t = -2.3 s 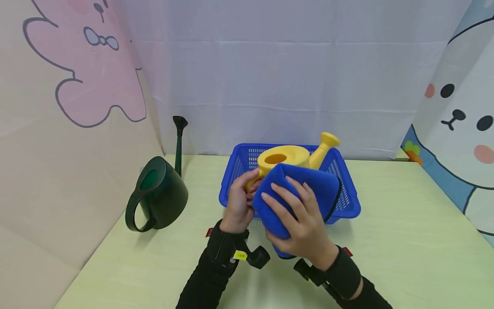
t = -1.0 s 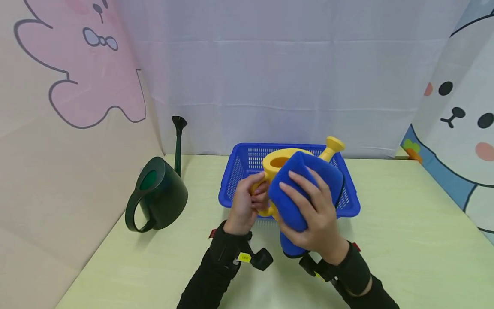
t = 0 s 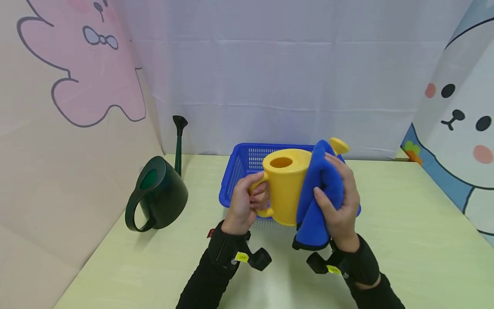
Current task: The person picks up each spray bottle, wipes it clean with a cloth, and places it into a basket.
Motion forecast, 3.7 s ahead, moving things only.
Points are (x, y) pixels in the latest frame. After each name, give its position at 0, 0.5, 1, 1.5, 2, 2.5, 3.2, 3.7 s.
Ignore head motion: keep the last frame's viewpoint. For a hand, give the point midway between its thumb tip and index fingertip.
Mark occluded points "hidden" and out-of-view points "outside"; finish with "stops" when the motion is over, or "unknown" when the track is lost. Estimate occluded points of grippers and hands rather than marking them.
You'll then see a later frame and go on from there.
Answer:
yellow watering can: (291, 177) (294, 158) (280, 170) (279, 169) (280, 164) stops
blue cloth: (316, 194) (300, 197) (300, 201) (303, 198) (292, 199) (296, 200) (294, 200) (290, 202)
left hand: (258, 183) (260, 179) (249, 180) (243, 178) (243, 175) (241, 176) stops
right hand: (322, 175) (271, 208) (294, 199) (303, 188) (260, 216) (292, 199) (277, 209) (262, 221)

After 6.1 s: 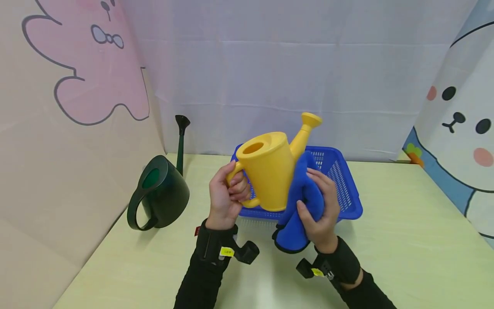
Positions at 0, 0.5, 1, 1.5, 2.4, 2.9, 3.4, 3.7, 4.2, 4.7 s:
yellow watering can: (271, 161) (272, 160) (272, 160) (275, 160) (280, 162) (282, 165) (280, 163) (284, 166) stops
blue cloth: (301, 201) (286, 205) (295, 205) (301, 201) (299, 202) (314, 197) (299, 201) (294, 202) (306, 204) (305, 202)
left hand: (232, 173) (233, 172) (233, 173) (236, 172) (244, 174) stops
right hand: (304, 190) (257, 224) (293, 203) (300, 195) (286, 208) (320, 179) (280, 210) (265, 222) (305, 194) (306, 190)

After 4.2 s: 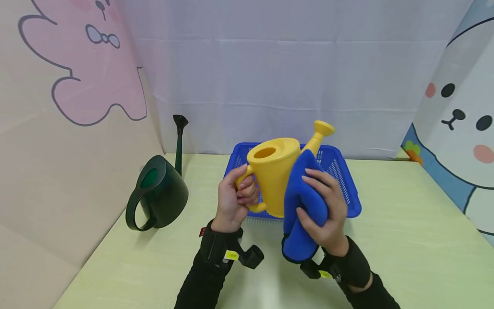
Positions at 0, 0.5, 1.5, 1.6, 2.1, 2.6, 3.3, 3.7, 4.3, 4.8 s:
yellow watering can: (279, 167) (279, 167) (281, 169) (283, 170) (282, 167) (292, 163) (287, 175) (280, 169) (279, 166) (278, 171)
blue cloth: (303, 203) (303, 200) (305, 202) (309, 200) (299, 202) (297, 203) (311, 200) (298, 204) (294, 206) (308, 203)
left hand: (242, 177) (243, 177) (248, 178) (248, 179) (250, 179) (255, 180) (249, 181) (247, 180) (244, 179) (240, 179)
right hand: (302, 193) (304, 189) (302, 192) (313, 182) (289, 201) (271, 215) (319, 180) (280, 209) (274, 214) (313, 184)

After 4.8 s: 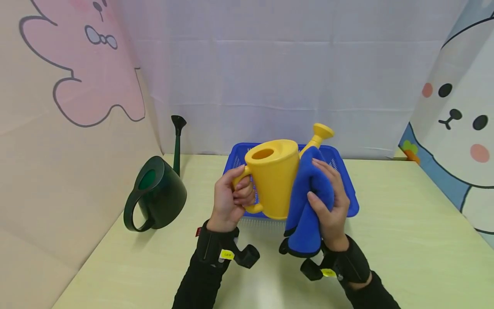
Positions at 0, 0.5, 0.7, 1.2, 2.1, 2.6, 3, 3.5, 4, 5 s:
blue cloth: (307, 200) (289, 204) (286, 207) (297, 205) (285, 208) (293, 206) (303, 204) (287, 209) (289, 209) (292, 206)
right hand: (312, 181) (263, 220) (255, 226) (297, 195) (254, 228) (285, 206) (307, 188) (256, 228) (263, 227) (277, 213)

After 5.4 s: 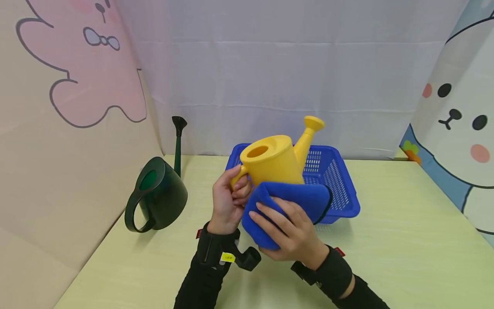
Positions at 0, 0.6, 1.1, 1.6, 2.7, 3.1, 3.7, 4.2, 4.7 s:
yellow watering can: (273, 164) (274, 167) (277, 165) (277, 164) (290, 168) (282, 172) (287, 174) (296, 167) (287, 174)
blue cloth: (286, 209) (307, 206) (294, 205) (292, 210) (295, 208) (299, 210) (308, 206) (299, 208) (317, 204)
left hand: (236, 177) (235, 179) (239, 178) (241, 180) (255, 183) (253, 185) (254, 185) (259, 182) (247, 182)
right hand: (255, 229) (309, 189) (269, 218) (274, 218) (267, 219) (289, 209) (308, 195) (270, 218) (323, 183)

